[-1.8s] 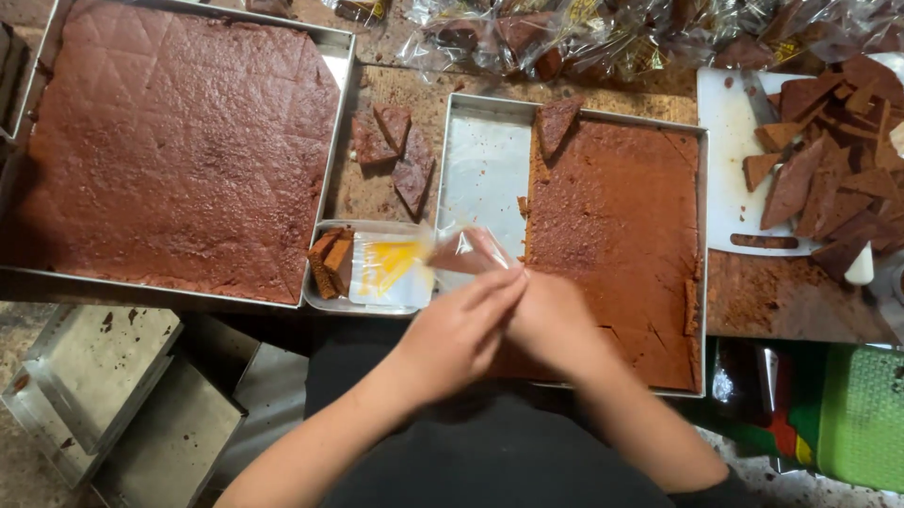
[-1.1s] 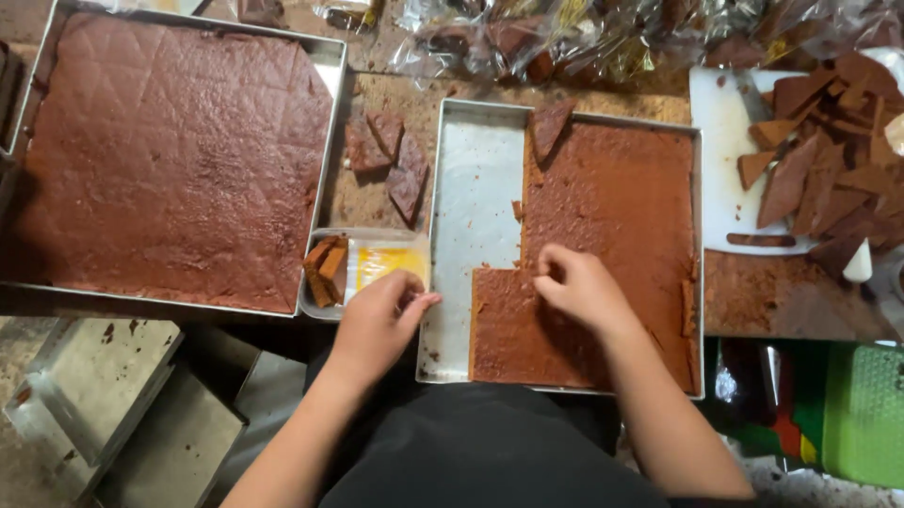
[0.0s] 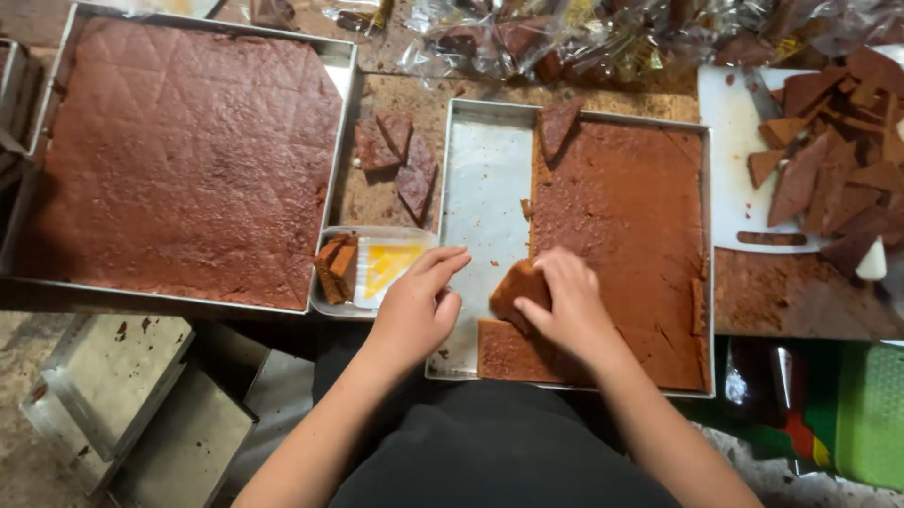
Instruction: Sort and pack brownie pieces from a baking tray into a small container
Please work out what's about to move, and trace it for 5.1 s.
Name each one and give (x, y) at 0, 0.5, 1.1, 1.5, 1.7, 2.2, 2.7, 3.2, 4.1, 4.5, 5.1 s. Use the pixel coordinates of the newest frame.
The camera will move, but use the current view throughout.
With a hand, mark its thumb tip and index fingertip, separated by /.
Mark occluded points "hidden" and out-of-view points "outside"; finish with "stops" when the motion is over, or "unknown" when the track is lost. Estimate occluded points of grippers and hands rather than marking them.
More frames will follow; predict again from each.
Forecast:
brownie piece: (520, 292) (487, 279) hidden hidden hidden hidden hidden hidden hidden hidden hidden
brownie piece: hidden hidden (513, 291) (479, 274) (446, 257) hidden hidden hidden hidden hidden hidden
brownie piece: (504, 351) (504, 351) (504, 351) (504, 351) (504, 351) (504, 351) (484, 304) (470, 273) hidden hidden hidden
brownie piece: hidden hidden hidden hidden hidden hidden hidden (508, 169) (508, 169) (510, 196) (493, 274)
clear plastic bag: hidden hidden (412, 270) (420, 262) (431, 242) hidden hidden hidden hidden hidden hidden
clear plastic bag: hidden hidden hidden hidden hidden (410, 269) (414, 275) (430, 251) hidden hidden hidden
clear plastic bag: hidden hidden hidden hidden hidden hidden hidden hidden hidden (408, 274) (486, 272)
left hand: (445, 292)/(468, 257) (462, 297)/(481, 249) (432, 298)/(428, 294) (437, 297)/(455, 259) (482, 300)/(503, 260) (435, 302)/(426, 295) (415, 287)/(425, 276) (443, 289)/(460, 239) (437, 306)/(428, 287) (418, 295)/(418, 289) (463, 303)/(483, 266)
right hand: (520, 303)/(536, 267) (514, 323)/(497, 282) (503, 287)/(521, 263) (494, 297)/(478, 263) (494, 313)/(495, 292) (490, 299)/(502, 298) (500, 316)/(492, 293) (494, 302)/(482, 267) (529, 149)/(502, 111) (512, 218)/(518, 192) (505, 274)/(475, 256)

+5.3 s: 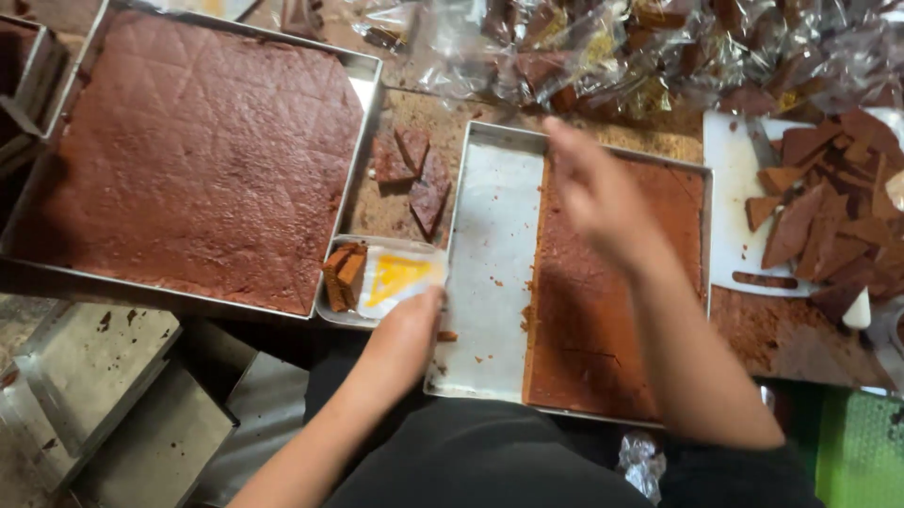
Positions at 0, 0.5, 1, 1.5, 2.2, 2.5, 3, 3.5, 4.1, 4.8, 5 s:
triangular brownie piece: (556, 173) (516, 216) (521, 112) hidden hidden hidden hidden hidden hidden hidden hidden
brownie piece: hidden hidden hidden hidden (615, 290) (642, 306) (503, 302) hidden hidden hidden hidden
brownie piece: hidden hidden hidden hidden (595, 339) (595, 339) (595, 339) (595, 339) (515, 301) hidden hidden
small triangular brownie piece: hidden hidden hidden hidden (556, 241) (556, 241) (556, 241) (556, 241) (556, 241) (546, 234) (528, 259)
clear plastic bag: hidden (427, 282) (525, 122) hidden hidden hidden hidden hidden hidden hidden hidden
clear plastic bag: hidden hidden hidden hidden hidden (415, 283) (463, 259) hidden hidden hidden hidden
clear plastic bag: hidden hidden hidden hidden hidden hidden hidden (420, 279) (480, 262) hidden hidden
left hand: (441, 315)/(438, 295) (431, 288)/(441, 269) (494, 342)/(521, 312) (482, 351)/(491, 339) (436, 315)/(431, 305) (418, 299)/(414, 301) (490, 319)/(515, 270) (435, 316)/(435, 305) (496, 315)/(518, 272) (433, 303)/(436, 296) (438, 291)/(433, 284)
right hand: (560, 195)/(536, 153) (534, 232)/(531, 209) (558, 233)/(541, 178) (508, 317)/(538, 287) (639, 310)/(620, 263) (646, 327)/(649, 304) (515, 339)/(510, 300) (653, 327)/(642, 270) (538, 339)/(515, 304) (553, 254)/(548, 231) (544, 269)/(542, 253)

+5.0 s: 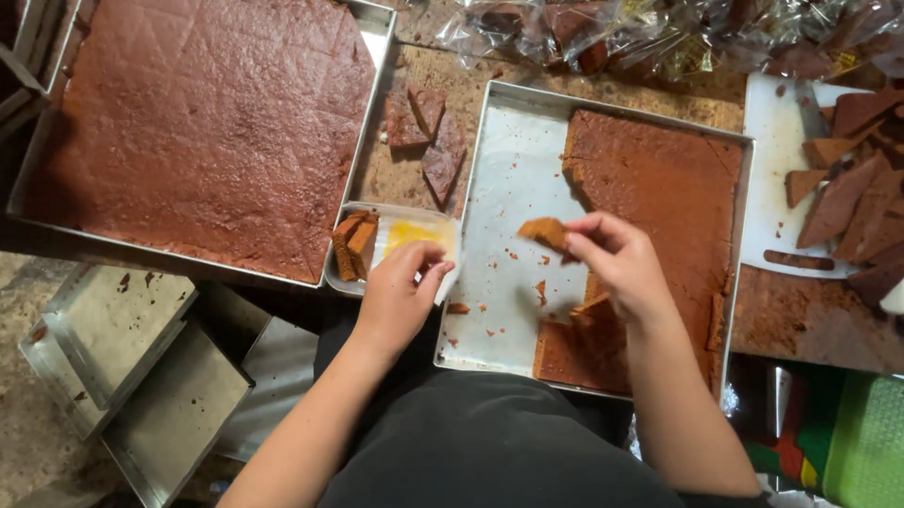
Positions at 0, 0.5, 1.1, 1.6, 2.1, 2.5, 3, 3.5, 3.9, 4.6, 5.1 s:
small triangular brownie piece: (545, 233) (559, 288) hidden hidden hidden hidden hidden hidden hidden hidden hidden
brownie piece: (593, 310) (590, 304) (586, 297) (574, 258) hidden hidden hidden hidden hidden hidden hidden
brownie piece: hidden hidden hidden hidden (598, 346) (506, 275) hidden hidden hidden hidden hidden
brownie piece: (559, 353) (559, 353) (559, 353) (559, 353) (559, 353) (559, 353) (559, 353) (542, 333) (506, 280) hidden hidden
brownie piece: hidden hidden hidden hidden hidden hidden hidden hidden (528, 317) (523, 314) (509, 279)
clear plastic bag: (435, 251) (556, 288) hidden hidden hidden hidden hidden hidden hidden hidden hidden
clear plastic bag: hidden hidden (453, 247) (561, 262) hidden hidden hidden hidden hidden hidden hidden
clear plastic bag: hidden hidden hidden hidden (424, 251) (470, 241) (479, 78) hidden hidden hidden hidden
clear plastic bag: hidden hidden hidden hidden hidden hidden hidden (422, 260) (462, 251) hidden hidden
clear plastic bag: hidden hidden hidden hidden hidden hidden hidden hidden hidden (427, 255) (490, 233)
left hand: (450, 264)/(445, 258) (495, 315)/(528, 291) (466, 282)/(488, 255) (462, 285)/(471, 260) (445, 283)/(439, 281) (494, 280)/(526, 238) (437, 334)/(434, 281) (427, 283)/(431, 278) (471, 287)/(503, 253) (441, 284)/(446, 276) (506, 292)/(535, 259)
right hand: (562, 244)/(561, 227) (577, 297)/(563, 268) (590, 323)/(605, 300) (596, 309)/(571, 263) (602, 360)/(590, 324) (539, 317)/(515, 281) (594, 295)/(582, 238) (550, 344)/(555, 321) (549, 328)/(524, 275) (529, 339)/(522, 282) (516, 304)/(509, 287)

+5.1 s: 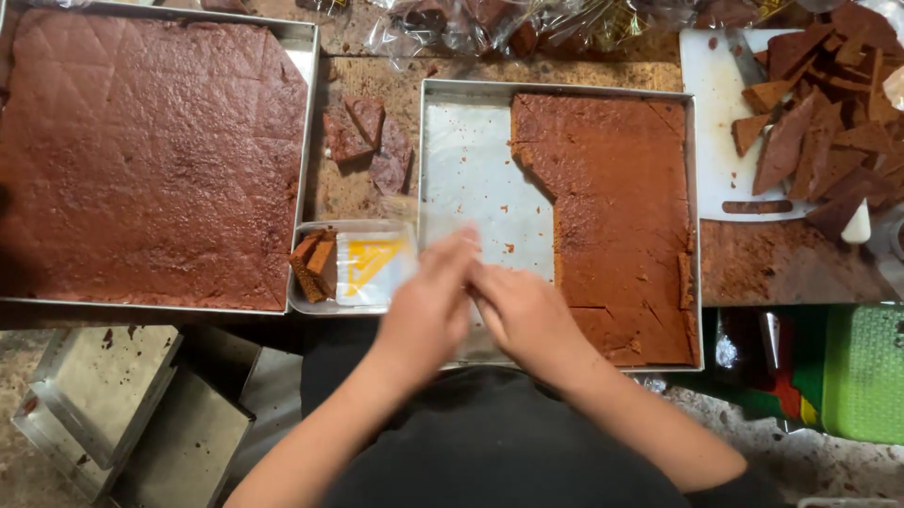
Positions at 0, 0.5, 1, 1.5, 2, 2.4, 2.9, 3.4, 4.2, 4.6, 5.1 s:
brownie piece: (534, 127) (528, 126) (469, 243) (456, 270) (488, 302) hidden hidden hidden hidden hidden hidden
brownie piece: hidden hidden hidden hidden hidden (485, 311) (460, 269) hidden hidden hidden hidden
rough triangular brownie piece: hidden hidden (518, 210) (518, 210) (518, 210) (518, 210) (518, 210) (512, 191) hidden hidden hidden
triangular brownie piece: hidden hidden hidden hidden hidden hidden hidden hidden hidden (613, 209) (483, 244)
clear plastic bag: hidden hidden (391, 259) (404, 247) (492, 307) hidden hidden hidden hidden hidden hidden
clear plastic bag: hidden hidden hidden hidden hidden (395, 263) (456, 269) hidden hidden hidden hidden
clear plastic bag: hidden hidden hidden hidden hidden hidden hidden hidden hidden (396, 261) (483, 243)
left hand: (468, 289)/(490, 252) (421, 302)/(414, 296) (414, 291)/(420, 283) (441, 289)/(454, 237) (447, 307)/(457, 280) (409, 286)/(413, 278) (455, 317)/(485, 286) (406, 290)/(413, 282) (417, 287)/(411, 277) (422, 288)/(429, 277) (491, 313)/(524, 282)
right hand: (484, 298)/(475, 282) (521, 135)/(548, 118) (466, 271)/(455, 214) (488, 301)/(475, 266) (522, 295)/(494, 275) (486, 326)/(468, 274) (498, 289)/(488, 294) (528, 220)/(503, 203) (533, 240)/(538, 230) (608, 220)/(633, 185) (522, 274)/(516, 242)

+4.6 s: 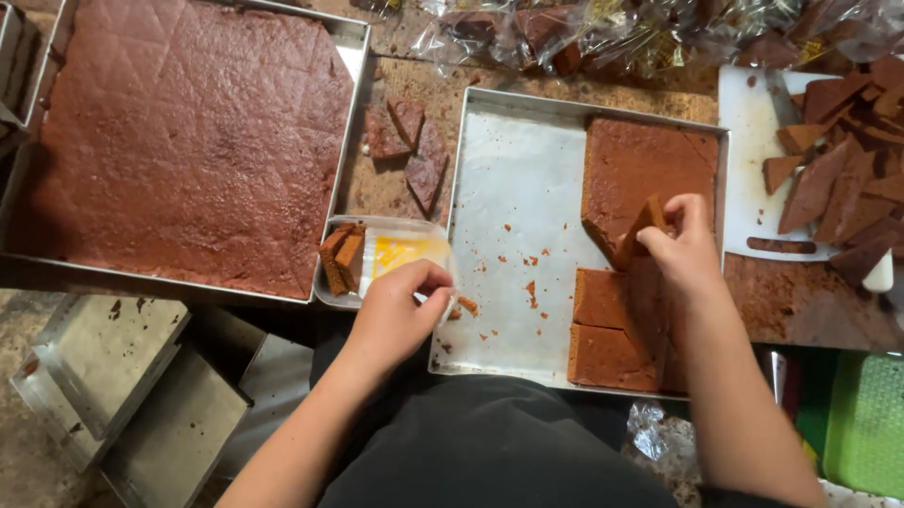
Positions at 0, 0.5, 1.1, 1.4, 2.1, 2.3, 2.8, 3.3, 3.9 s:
triangular brownie piece: (640, 233) (514, 253) hidden hidden hidden hidden hidden hidden hidden
brownie piece: (599, 296) (593, 294) (587, 291) (572, 250) (541, 49) hidden hidden hidden hidden
triangular brownie piece: hidden hidden hidden (564, 286) (564, 286) (563, 286) (487, 270) hidden hidden
brownie piece: hidden hidden hidden hidden hidden hidden (613, 237) (608, 239) (472, 270)
clear plastic bag: (424, 261) (514, 252) hidden hidden hidden hidden hidden hidden hidden
clear plastic bag: hidden hidden (426, 269) (439, 269) (531, 62) hidden hidden hidden hidden
clear plastic bag: hidden hidden hidden hidden hidden (416, 260) (449, 237) hidden hidden
clear plastic bag: hidden hidden hidden hidden hidden hidden hidden (412, 260) (424, 246)
left hand: (447, 290)/(454, 280) (517, 321)/(555, 294) (444, 286)/(444, 284) (460, 294)/(474, 280) (444, 295)/(443, 280) (441, 286)/(439, 283) (480, 293)/(504, 260) (430, 292)/(435, 281) (437, 279)/(462, 244)
right hand: (633, 243)/(662, 211) (547, 286)/(545, 255) (564, 302)/(593, 282) (580, 274)/(590, 258) (581, 281)/(580, 215) (576, 311)/(575, 251) (504, 301)/(490, 266) (599, 246)/(624, 205) (494, 291)/(484, 270)

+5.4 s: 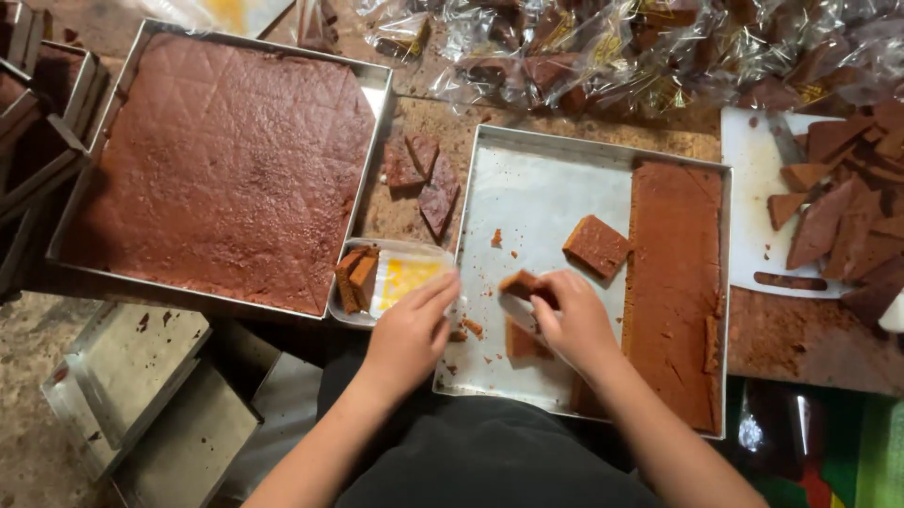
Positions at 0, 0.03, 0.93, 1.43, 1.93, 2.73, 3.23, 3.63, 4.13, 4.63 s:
brownie piece: (520, 285) (519, 283) (523, 324) hidden hidden hidden hidden hidden hidden hidden
brownie piece: (525, 340) (525, 340) (516, 353) (510, 361) (481, 308) hidden hidden hidden hidden hidden
square brownie piece: (597, 247) (597, 247) (597, 247) (597, 247) (597, 247) (613, 223) (535, 297) (591, 312) (566, 202) hidden
triangular brownie piece: hidden hidden hidden hidden hidden hidden hidden (540, 344) (540, 344) (574, 295)
clear plastic bag: (431, 278) (434, 279) (508, 316) hidden hidden hidden hidden hidden hidden hidden
clear plastic bag: hidden hidden hidden (420, 279) (441, 279) hidden hidden hidden hidden hidden
clear plastic bag: hidden hidden hidden hidden hidden (429, 283) (459, 275) (462, 274) (561, 227) hidden
clear plastic bag: hidden hidden hidden hidden hidden hidden hidden hidden (409, 280) (435, 283)
left hand: (443, 316)/(461, 282) (449, 318)/(465, 283) (497, 354)/(518, 335) (450, 319)/(450, 305) (457, 316)/(476, 277) (439, 305)/(442, 301) (480, 320)/(501, 275) (483, 319)/(503, 283) (470, 318)/(474, 296) (448, 309)/(458, 294)
right hand: (538, 303)/(538, 287) (542, 300)/(541, 286) (537, 333)/(524, 321) (510, 375)/(506, 330) (515, 334)/(499, 310) (585, 245)/(607, 227) (559, 327)/(556, 316) (618, 349)/(612, 323) (575, 311)/(579, 265) (559, 311)/(583, 280)

